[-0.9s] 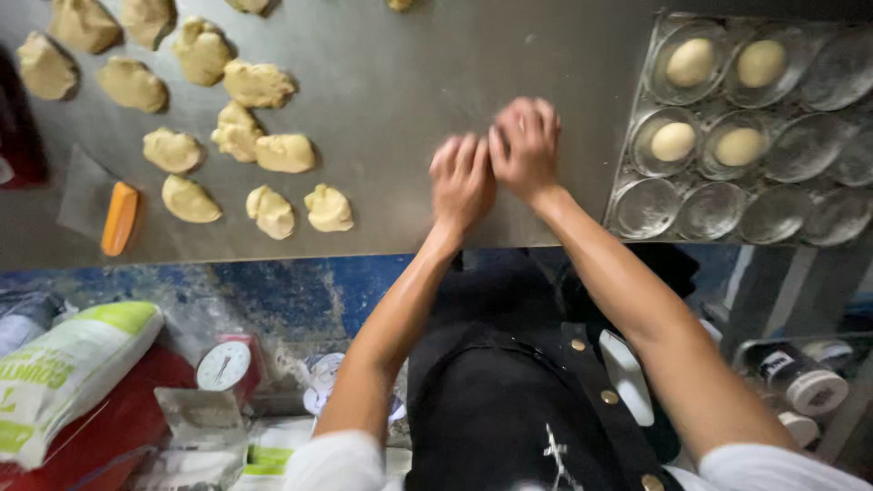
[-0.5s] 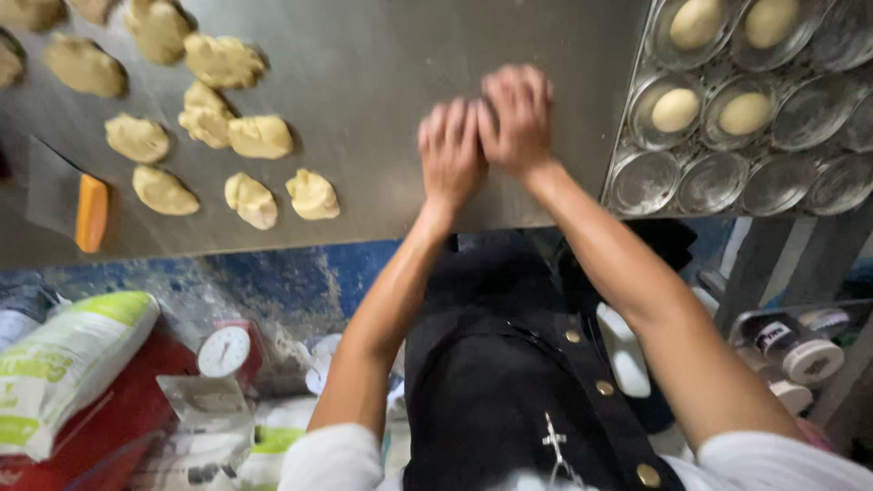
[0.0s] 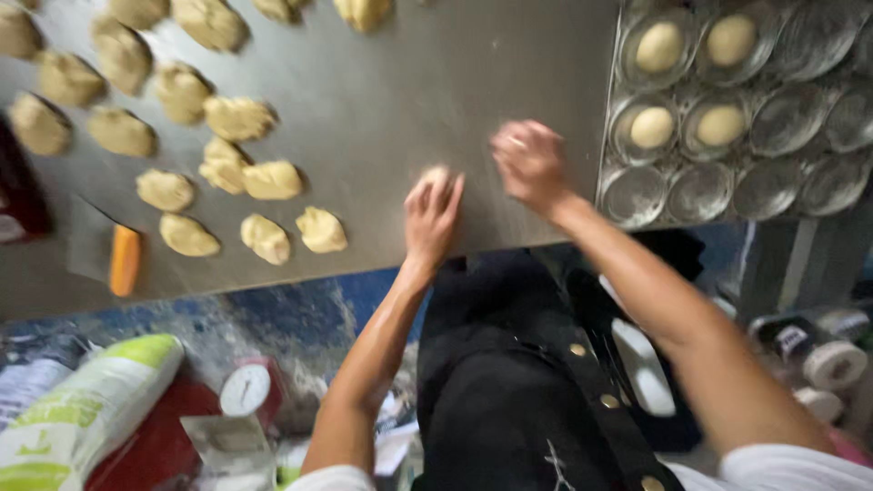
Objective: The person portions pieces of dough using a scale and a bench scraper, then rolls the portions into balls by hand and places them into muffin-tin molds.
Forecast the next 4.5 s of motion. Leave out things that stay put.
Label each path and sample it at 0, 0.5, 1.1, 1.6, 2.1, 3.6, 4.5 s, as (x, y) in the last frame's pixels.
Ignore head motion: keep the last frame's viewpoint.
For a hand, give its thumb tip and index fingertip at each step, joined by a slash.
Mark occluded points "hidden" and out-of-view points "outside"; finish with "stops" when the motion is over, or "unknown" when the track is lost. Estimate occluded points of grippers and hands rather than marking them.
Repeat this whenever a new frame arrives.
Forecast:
pale dough ball: (435, 181) (419, 225) (397, 219) (362, 230) (362, 230) (586, 237) (624, 248)
pale dough ball: (516, 145) (523, 171) (503, 111) (588, 180) (679, 255) stops
lumpy yellow dough piece: (321, 229) (321, 229) (321, 229) (321, 229) (321, 229) (321, 229) (436, 226)
left hand: (454, 200)/(458, 175) (437, 216)/(432, 206) (431, 207)/(396, 185) (393, 233)/(362, 215) (406, 217)/(363, 193) (451, 277)/(430, 254) (408, 247)/(393, 236)
right hand: (496, 156)/(495, 140) (510, 182)/(518, 157) (488, 104)/(496, 79) (456, 137)/(465, 128) (486, 175)/(507, 112) (578, 236)/(589, 203) (421, 204)/(439, 200)

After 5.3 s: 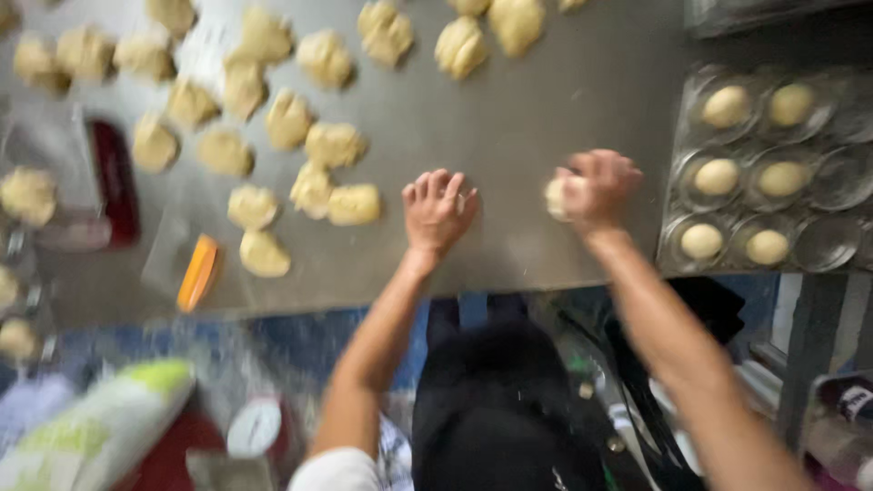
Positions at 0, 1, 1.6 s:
lumpy yellow dough piece: (562, 198) hidden (583, 202)
left hand: (469, 196)/(459, 181) (537, 210)/(535, 188) (508, 235)/(523, 211)
right hand: (562, 176)/(575, 168) (555, 171)/(579, 151) (578, 218)/(585, 205)

